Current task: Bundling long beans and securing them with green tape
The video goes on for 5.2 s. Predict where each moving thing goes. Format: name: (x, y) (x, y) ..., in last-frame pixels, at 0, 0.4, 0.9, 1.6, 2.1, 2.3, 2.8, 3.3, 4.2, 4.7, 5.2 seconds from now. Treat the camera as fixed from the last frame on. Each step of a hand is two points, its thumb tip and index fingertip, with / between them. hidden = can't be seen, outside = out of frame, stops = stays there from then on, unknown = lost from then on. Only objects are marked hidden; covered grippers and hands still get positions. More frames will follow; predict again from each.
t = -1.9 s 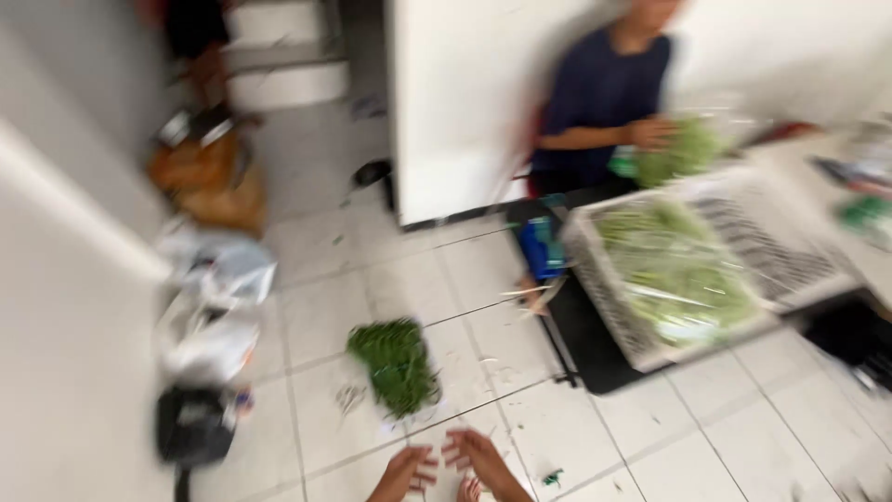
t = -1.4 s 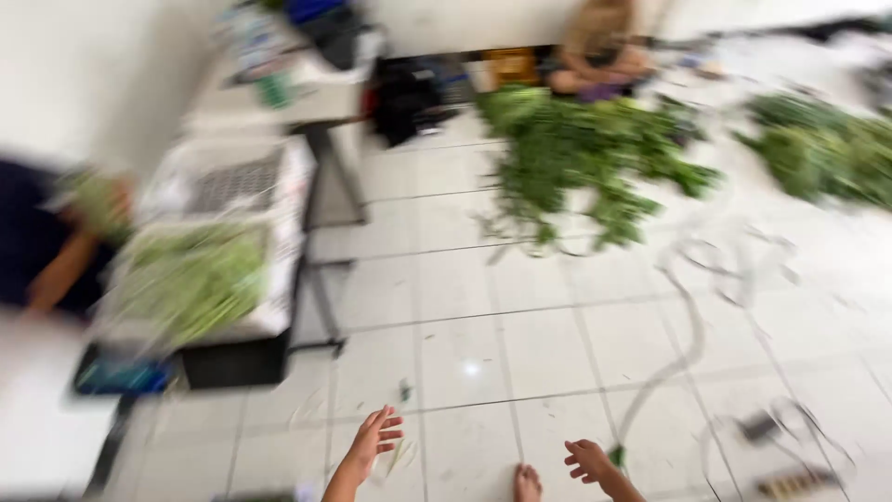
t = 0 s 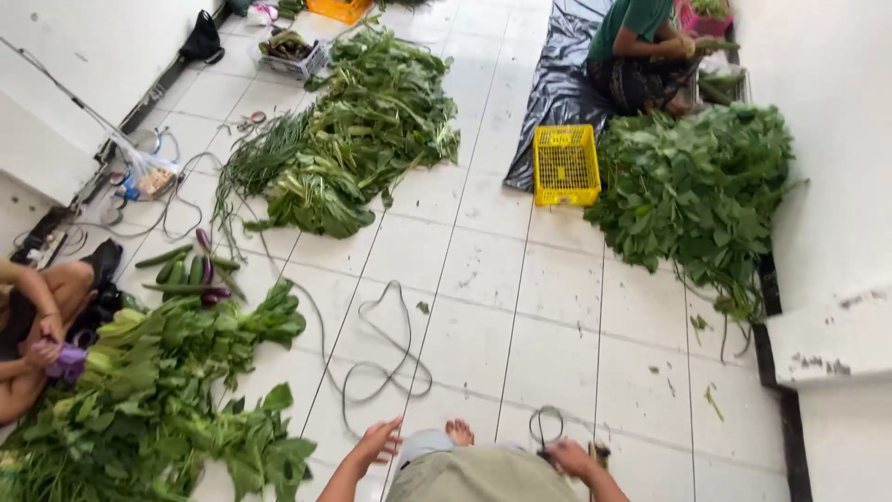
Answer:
left hand: (398, 417)/(401, 432) (450, 319)/(454, 325) (498, 156)/(503, 162) (489, 50)/(494, 55) outside outside outside outside outside outside outside
right hand: (544, 448)/(544, 456) (558, 256)/(552, 257) (622, 242)/(627, 252) outside outside outside outside outside outside outside outside

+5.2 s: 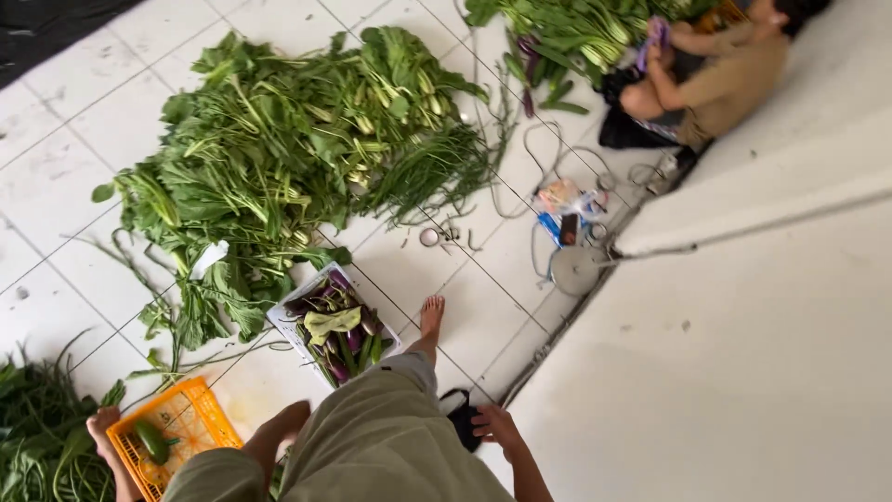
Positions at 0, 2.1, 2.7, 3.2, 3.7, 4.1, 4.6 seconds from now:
right hand: (485, 407)/(476, 410) (382, 218)/(384, 214) (407, 226)/(408, 226) (428, 246)/(435, 245) (400, 182)/(394, 174) (406, 189)/(403, 187) (417, 222)/(416, 220)

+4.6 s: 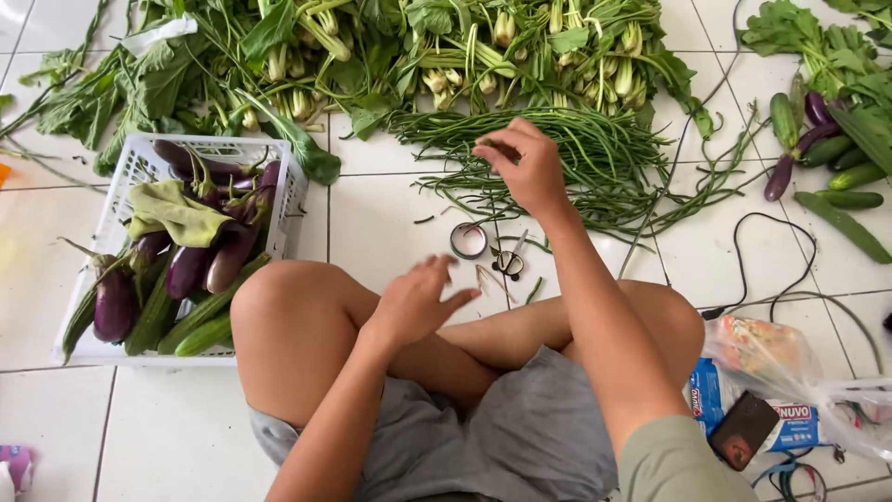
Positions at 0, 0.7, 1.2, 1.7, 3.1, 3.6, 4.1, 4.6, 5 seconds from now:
bunch of long beans: (499, 148) (398, 176) (399, 174) (423, 189) (402, 174) (398, 172) (439, 201) (417, 189) (406, 184)
single long bean: hidden hidden hidden hidden (491, 214) (512, 173) (511, 182) hidden hidden
left hand: (471, 297)/(453, 266) (406, 189)/(408, 181) (409, 169)/(411, 176) (428, 182)/(436, 192) (402, 159)/(414, 169) (398, 157)/(407, 168) (447, 185)/(451, 199) (424, 173)/(432, 184) (405, 166)/(420, 175)
right hand: (475, 146)/(478, 143) (545, 193)/(535, 200) (484, 216)/(491, 198) (501, 201)/(502, 190) (488, 224)/(483, 221) (503, 168)/(499, 163) (540, 172)/(535, 169) (504, 205)/(501, 199) (481, 234)/(483, 228)

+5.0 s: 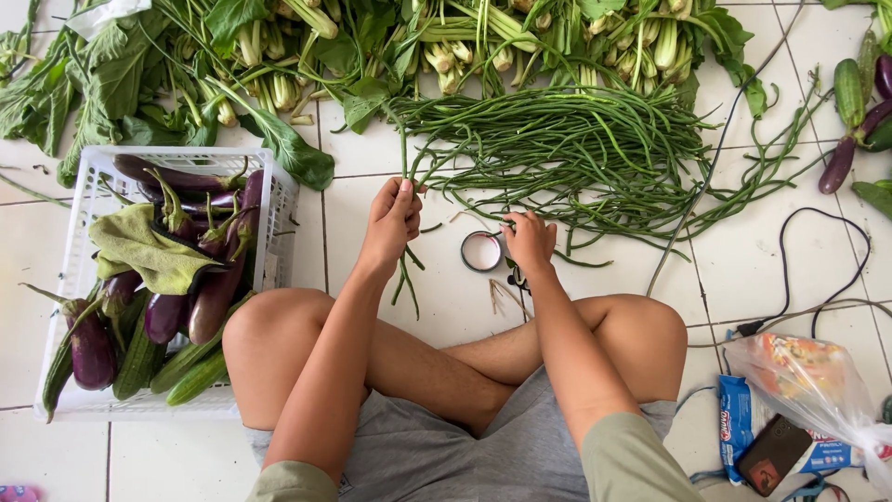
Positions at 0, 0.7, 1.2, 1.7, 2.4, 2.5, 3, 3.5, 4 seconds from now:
bunch of long beans: (406, 202) (399, 206) (399, 208) (392, 207) (395, 212) (396, 213) (382, 210) (411, 211) (436, 219)
single long bean: hidden hidden (500, 204) (505, 210) (495, 218) (497, 220) (521, 183) (487, 203) (471, 202)
left hand: (403, 181)/(422, 190) (394, 182)/(410, 193) (396, 183)/(409, 196) (392, 180)/(401, 195) (400, 187)/(405, 200) (403, 187)/(405, 200) (391, 179)/(392, 192) (421, 189)/(427, 196) (458, 212)/(448, 217)
right hand: (501, 228)/(504, 220) (496, 232)/(506, 231) (500, 213)/(503, 208) (504, 191)/(509, 189) (492, 234)/(483, 222) (491, 234)/(490, 228) (518, 187)/(521, 182) (492, 204)/(491, 200) (480, 202)/(480, 204)

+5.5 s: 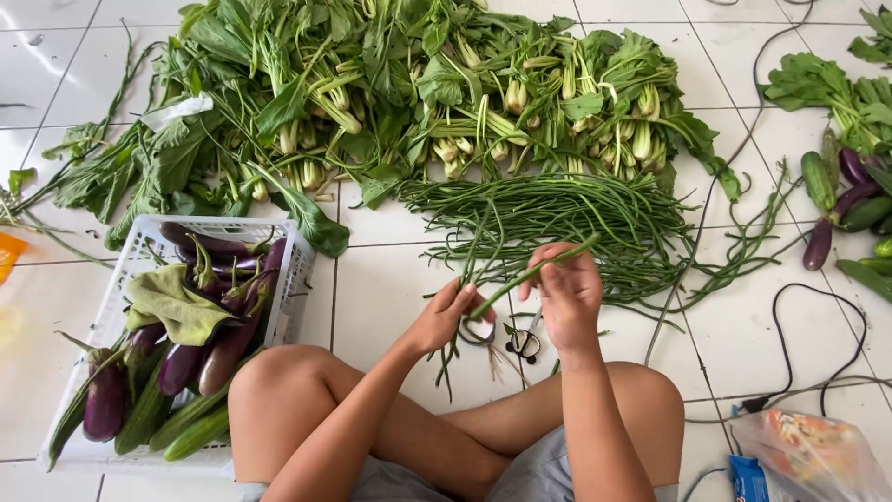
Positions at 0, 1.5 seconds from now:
bunch of long beans: (456, 307) (397, 275)
left hand: (475, 285)/(485, 303) (400, 250)/(413, 253)

